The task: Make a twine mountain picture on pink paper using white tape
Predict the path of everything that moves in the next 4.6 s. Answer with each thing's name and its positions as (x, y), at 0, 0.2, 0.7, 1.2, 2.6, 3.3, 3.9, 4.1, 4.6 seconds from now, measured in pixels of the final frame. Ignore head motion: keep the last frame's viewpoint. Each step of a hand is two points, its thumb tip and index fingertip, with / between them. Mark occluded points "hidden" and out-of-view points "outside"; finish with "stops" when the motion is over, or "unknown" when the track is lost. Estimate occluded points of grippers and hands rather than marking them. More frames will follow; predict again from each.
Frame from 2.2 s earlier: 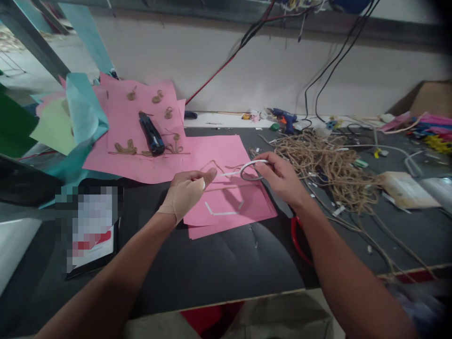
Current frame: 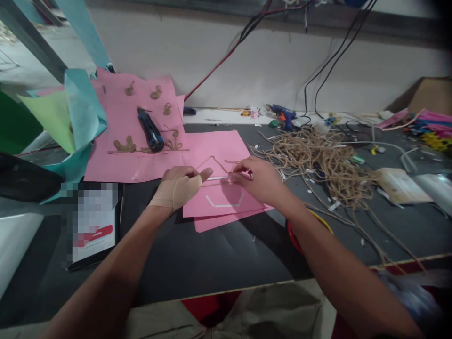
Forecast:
left hand: (209, 171)/(198, 188) (206, 172)/(197, 187) (201, 176)/(195, 187) (200, 208)/(194, 202) (201, 210)/(193, 202) (204, 211)/(193, 202) (203, 209)/(194, 192) (204, 208)/(195, 187) (216, 207)/(206, 192)
right hand: (236, 175)/(235, 175) (216, 177)/(215, 176) (211, 180)/(208, 180) (204, 182)/(205, 183) (194, 186)/(198, 185) (193, 185)/(199, 184) (207, 178)/(212, 178) (249, 187)/(248, 179) (270, 190)/(268, 190)

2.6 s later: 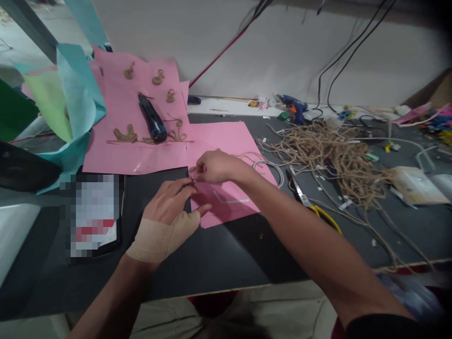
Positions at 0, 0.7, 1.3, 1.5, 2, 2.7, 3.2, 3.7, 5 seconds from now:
white tape roll: (269, 175) (269, 175) (269, 172) (269, 171) (269, 173) (292, 161) (291, 155) (285, 158) (288, 155)
left hand: (206, 205)/(198, 196) (209, 206)/(197, 196) (209, 204)/(199, 186) (209, 203)/(200, 181) (221, 203)/(211, 186) (234, 197)/(221, 186) (232, 198)/(218, 188) (239, 202)/(227, 182) (253, 188)/(247, 177)
right hand: (198, 179)/(202, 179) (198, 179)/(203, 178) (213, 172)/(218, 172) (258, 182)/(256, 174) (279, 186)/(276, 186) (286, 165)/(283, 162) (277, 156)/(271, 155) (268, 161)/(265, 158) (270, 155)/(291, 160)

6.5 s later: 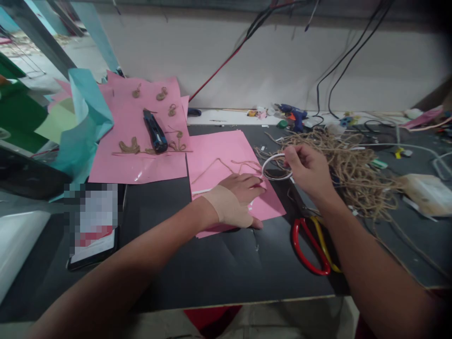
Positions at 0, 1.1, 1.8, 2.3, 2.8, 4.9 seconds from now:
red and yellow scissors: (310, 231) (310, 231) (310, 231) (310, 231) (310, 231) (290, 223)
left hand: (261, 227)/(266, 190) (239, 213)/(248, 203) (262, 213)/(261, 190) (263, 219)/(263, 189) (262, 218)/(262, 190) (261, 214)/(261, 191)
right hand: (284, 150)/(283, 158) (276, 159)/(278, 160) (279, 157)/(279, 161) (277, 159)/(277, 161) (294, 162)/(299, 155) (286, 226)/(294, 227)

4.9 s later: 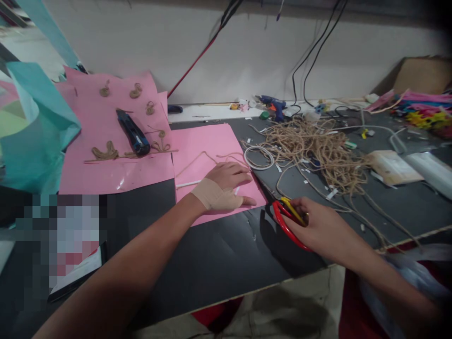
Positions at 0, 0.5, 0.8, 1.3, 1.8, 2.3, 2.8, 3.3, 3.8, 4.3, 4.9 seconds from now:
red and yellow scissors: (282, 209) (281, 209) (282, 209) (279, 209) (278, 208) (265, 209) (265, 209) (272, 210) (274, 207) (289, 199) (285, 199)
right hand: (279, 212)/(286, 212) (279, 214)/(287, 212) (279, 217)/(287, 211) (278, 217)/(287, 210) (280, 210)/(292, 213) (267, 208)/(282, 218) (269, 213)/(280, 224) (276, 212)/(286, 221) (278, 214)/(290, 220) (292, 206)/(304, 210) (245, 161)/(246, 162)

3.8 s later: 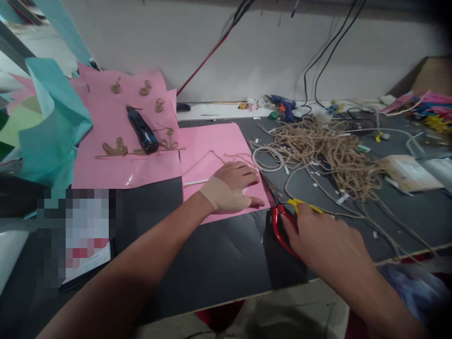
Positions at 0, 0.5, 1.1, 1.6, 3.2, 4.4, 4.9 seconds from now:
red and yellow scissors: (285, 209) (300, 202) (295, 196) stops
left hand: (264, 207)/(259, 184) (266, 205)/(258, 184) (266, 201)/(257, 182) (280, 211)/(261, 196) (284, 233)/(285, 220) unknown
right hand: (287, 216)/(300, 223) (302, 209)/(314, 214) (254, 162)/(255, 162) (255, 167)/(255, 168) (205, 178)/(205, 180) (189, 182)/(189, 180) (190, 182)/(190, 180)

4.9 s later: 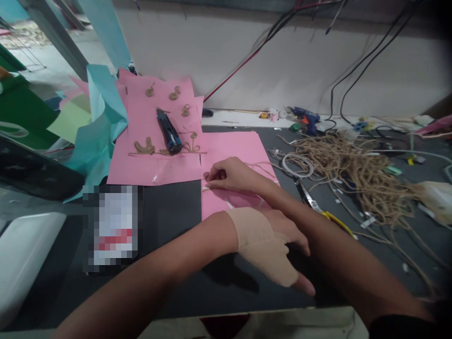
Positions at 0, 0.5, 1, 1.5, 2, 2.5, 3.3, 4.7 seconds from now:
left hand: (313, 296)/(310, 257) (265, 246)/(256, 230) (266, 248)/(257, 230) (267, 250)/(257, 231) (266, 248)/(257, 232) stops
right hand: (211, 186)/(211, 183) (206, 187)/(210, 185) (211, 187)/(205, 189) (213, 187)/(204, 191) (215, 187)/(198, 182) (213, 184)/(196, 179) (212, 186)/(194, 181) (217, 187)/(195, 184)

